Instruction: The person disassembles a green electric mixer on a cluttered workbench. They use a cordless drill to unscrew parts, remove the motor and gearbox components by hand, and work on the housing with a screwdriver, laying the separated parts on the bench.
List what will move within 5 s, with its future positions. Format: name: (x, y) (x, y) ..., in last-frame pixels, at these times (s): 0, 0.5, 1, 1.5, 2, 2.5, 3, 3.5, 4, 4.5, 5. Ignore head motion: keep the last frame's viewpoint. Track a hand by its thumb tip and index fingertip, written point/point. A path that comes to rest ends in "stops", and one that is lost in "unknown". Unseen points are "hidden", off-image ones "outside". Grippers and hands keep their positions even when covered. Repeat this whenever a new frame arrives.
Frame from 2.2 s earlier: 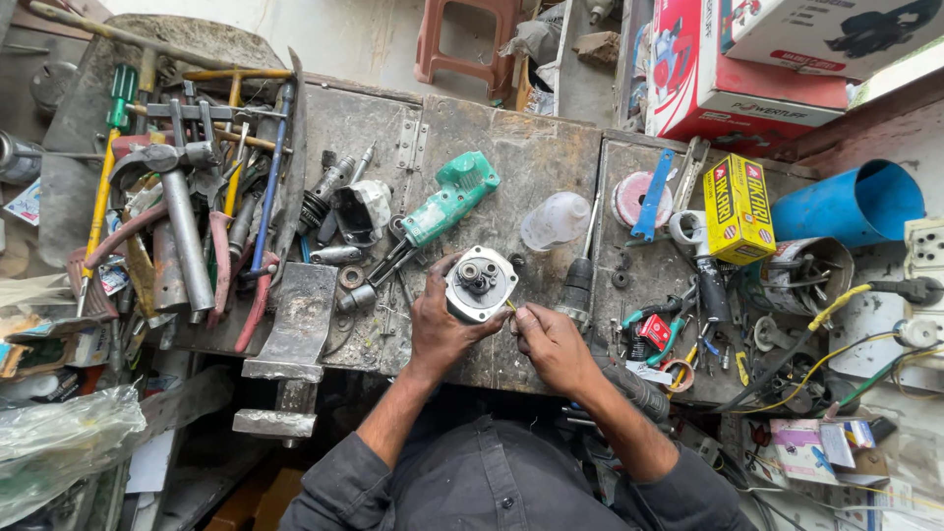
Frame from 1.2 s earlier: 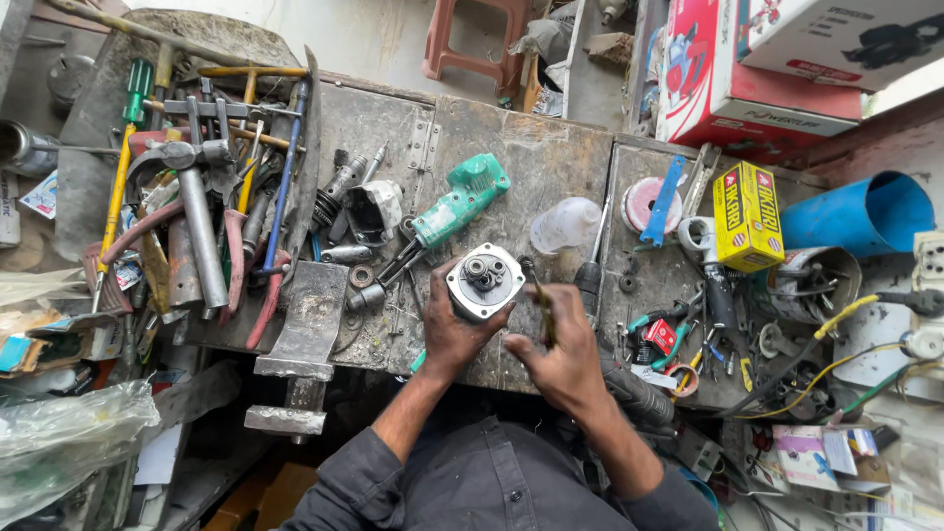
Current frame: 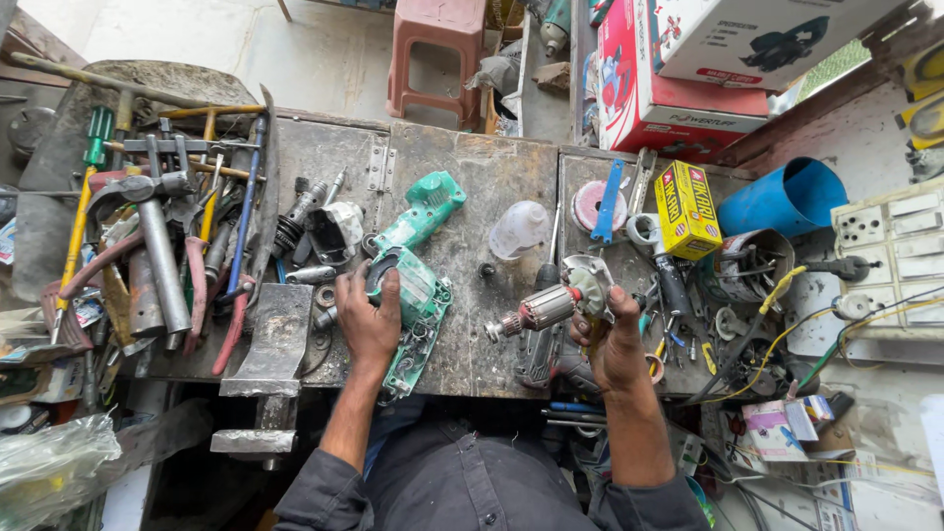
square silver gearbox plate: (588, 285) (579, 302) (559, 315) (555, 321) (493, 378) (487, 375) (481, 375) (455, 373) (441, 361) (386, 372) (380, 375)
motor armature with white fan: (543, 308) (533, 321) (521, 333) (514, 337) (490, 371) (483, 366) (472, 371) (441, 370) hidden hidden hidden
small yellow screwdriver: (596, 333) (585, 347) (568, 357) (563, 365) (526, 364) (518, 359) (523, 339) (527, 323) (490, 307) (482, 329) (482, 329)
steel claw hammer: (153, 236) (153, 236) (153, 236) (153, 236) (153, 236) (153, 236) (153, 236) (153, 236) (153, 236) (153, 236) (148, 202)
left hand: (397, 267)/(367, 257) (395, 272)/(353, 257) (476, 365)/(466, 342) (468, 364)/(460, 344) (499, 394)/(494, 358) (498, 391)/(496, 360) (484, 417)/(483, 355) (484, 427)/(464, 332) (479, 407)/(438, 320) (430, 404)/(370, 334) (425, 400)/(362, 340)
right hand: (619, 291)/(584, 288) (606, 305)/(570, 302) (586, 314)/(550, 320) (570, 332)/(548, 320) (480, 420)/(504, 332) (476, 419)/(500, 333) (475, 427)/(488, 332) (522, 337)/(520, 301) (481, 317)/(494, 300) (236, 256)/(237, 237) (127, 274)/(139, 245)

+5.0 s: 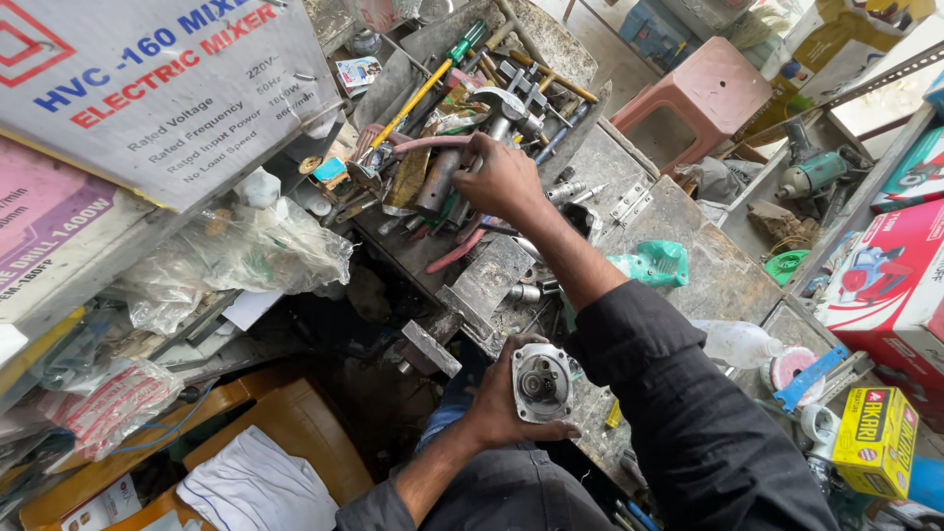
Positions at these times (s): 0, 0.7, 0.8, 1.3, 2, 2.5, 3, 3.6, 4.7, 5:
square silver gearbox plate: (541, 382) (583, 378) (592, 379) (642, 393) (657, 401) (662, 401) (663, 403) (664, 414) (674, 367) (649, 332)
steel claw hammer: (494, 130) (723, 347) (718, 396) (691, 454) outside outside outside (743, 475) (800, 510) (721, 474)
left hand: (571, 434)/(541, 342) (610, 437)/(584, 332) (619, 436)/(593, 333) (658, 447)/(647, 348) (673, 451)/(669, 360) (682, 445)/(678, 357) (682, 459)/(683, 364) (678, 461)/(690, 362) (701, 406)/(681, 338) (663, 337)/(647, 316)
right hand: (444, 170)/(460, 153) (716, 395)/(701, 357) (709, 444)/(700, 407) (694, 505)/(693, 465) outside outside outside/(748, 517) (731, 520)/(743, 479) outside/(785, 509) (703, 495)/(736, 478)

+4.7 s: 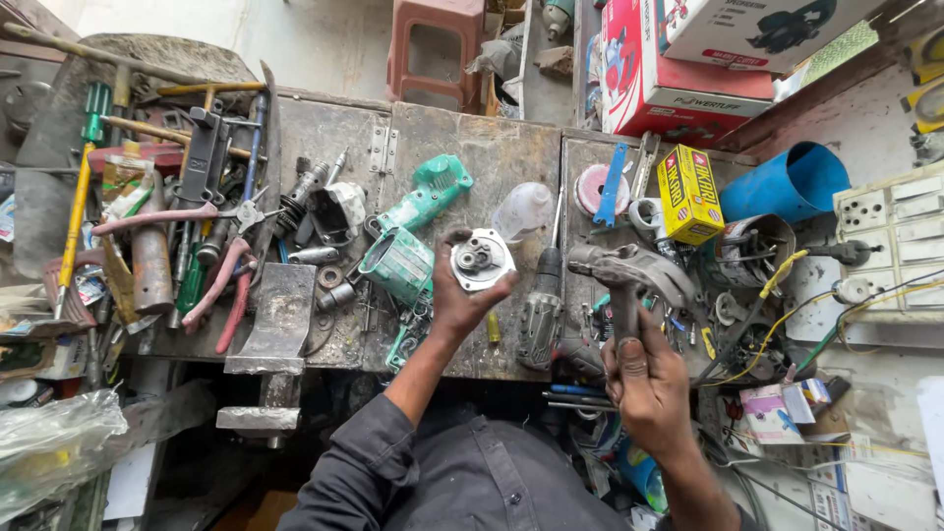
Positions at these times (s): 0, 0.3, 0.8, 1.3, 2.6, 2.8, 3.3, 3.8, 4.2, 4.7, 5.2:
square silver gearbox plate: (481, 260) (446, 244) (476, 253) (485, 253) (461, 255) (462, 254) (503, 269) (450, 282) (458, 293) (474, 283) (480, 301)
motor armature with white fan: hidden (470, 305) (480, 319) (491, 327) (485, 322) (486, 323) (501, 335) (548, 327) (542, 331) (551, 337) (535, 322)
steel claw hammer: (625, 299) (590, 306) stops
left hand: (517, 275)/(473, 231) (451, 244)/(442, 231) (446, 236)/(462, 247) (443, 237)/(476, 252) (411, 238)/(451, 248) (414, 239)/(453, 249) (465, 257)/(490, 266) (489, 316)/(437, 252) (490, 334)/(450, 259) (482, 298)/(487, 270) (522, 363)/(516, 316)
right hand: (628, 346)/(624, 304) (589, 333)/(605, 299) (584, 324)/(602, 304) (513, 359)/(526, 316) (526, 359)/(534, 345) (558, 343)/(531, 329) (487, 360)/(508, 305) (546, 340)/(537, 320) (538, 344)/(529, 330) (556, 344)/(543, 325) (537, 327)/(530, 303)

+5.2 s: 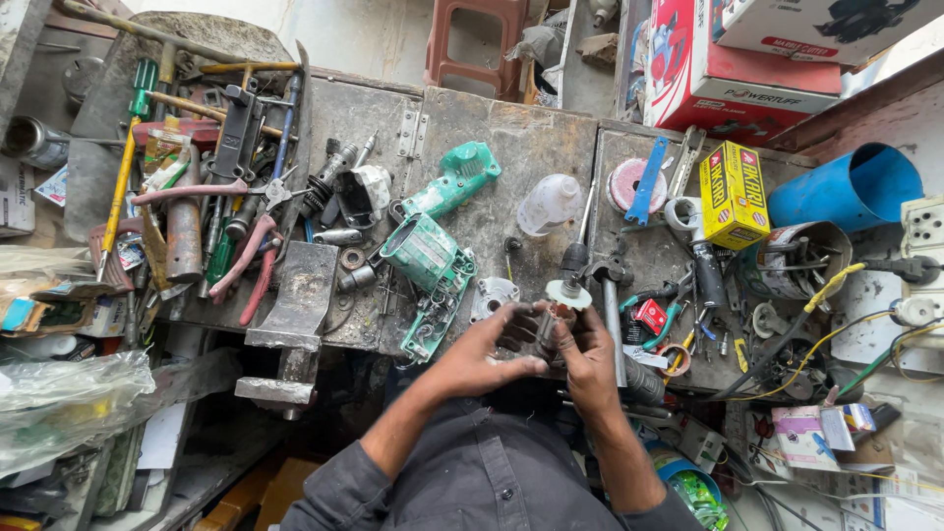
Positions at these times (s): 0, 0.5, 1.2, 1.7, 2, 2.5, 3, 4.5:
motor armature with white fan: (556, 320) (482, 285) (508, 312) (507, 308) (522, 315) (509, 314) (522, 330) (509, 318)
left hand: (539, 361)/(537, 312) (493, 301)/(501, 285) (496, 308)/(520, 311) (498, 309)/(510, 298) (534, 337)/(528, 306) (496, 313)/(520, 308) (495, 312)/(529, 328) (501, 318)/(513, 302)
right hand: (558, 325)/(553, 299) (531, 348)/(547, 312) (515, 348)/(533, 325) (544, 346)/(551, 324) (552, 345)/(549, 326) (544, 362)/(559, 338) (523, 362)/(546, 334) (550, 362)/(555, 339)

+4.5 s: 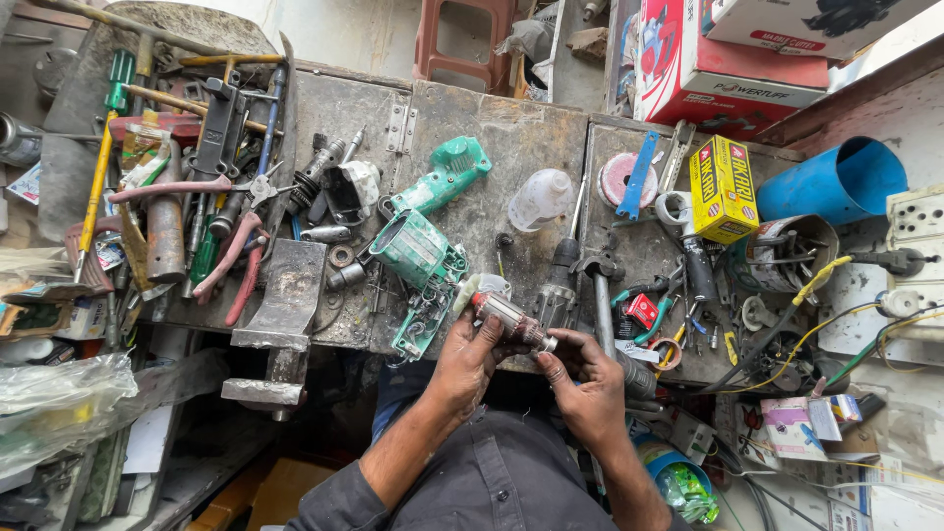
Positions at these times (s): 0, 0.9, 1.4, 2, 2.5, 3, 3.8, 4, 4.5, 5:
green motor housing: (419, 257) (419, 257) (419, 257) (419, 257) (419, 257) (419, 257) (419, 257) (415, 244) (452, 238) (457, 246)
motor armature with white fan: (503, 314) (477, 336) (398, 391) (347, 409) (314, 416) (283, 420) (293, 371) (300, 368) (287, 364) (288, 361)
left hand: (494, 315)/(507, 298) (497, 360)/(482, 325) (397, 414)/(396, 368) (340, 434)/(341, 386) (330, 442)/(315, 391) (314, 443)/(301, 392) (324, 377)/(296, 353) (329, 372)/(300, 353) (322, 367)/(292, 347) (320, 365)/(296, 348)
right hand: (544, 357)/(549, 334) (526, 360)/(525, 332) (440, 399)/(439, 370) (393, 416)/(392, 392) (361, 414)/(365, 389) (312, 414)/(314, 385) (398, 291)/(422, 253) (393, 277)/(434, 192) (426, 261)/(476, 182) (380, 240)/(356, 208)

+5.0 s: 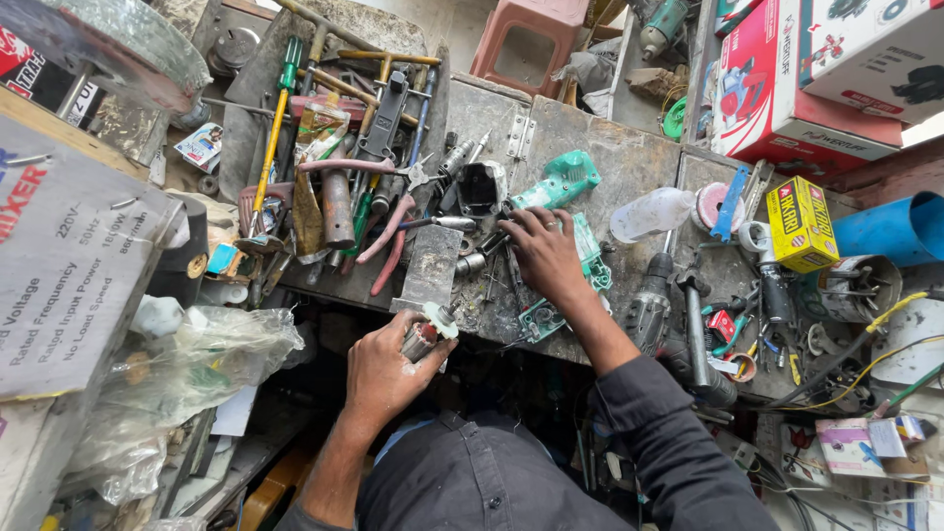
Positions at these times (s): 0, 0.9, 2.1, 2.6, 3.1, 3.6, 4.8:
motor armature with white fan: (422, 336) (453, 345) (488, 388) (460, 357) (464, 345) stops
dark metal bearing puller: (494, 240) (566, 329) (552, 399) (501, 347) (496, 335) stops
left hand: (454, 343)/(427, 326) (483, 370)/(473, 300) (520, 419)/(522, 357) (508, 364)/(486, 326) (507, 354)/(492, 313) stops
right hand: (507, 236)/(492, 204) (565, 316)/(552, 297) (522, 398)/(532, 385) (532, 344)/(575, 340) (583, 367)/(525, 322) (562, 344)/(527, 317) (558, 346)/(529, 313)

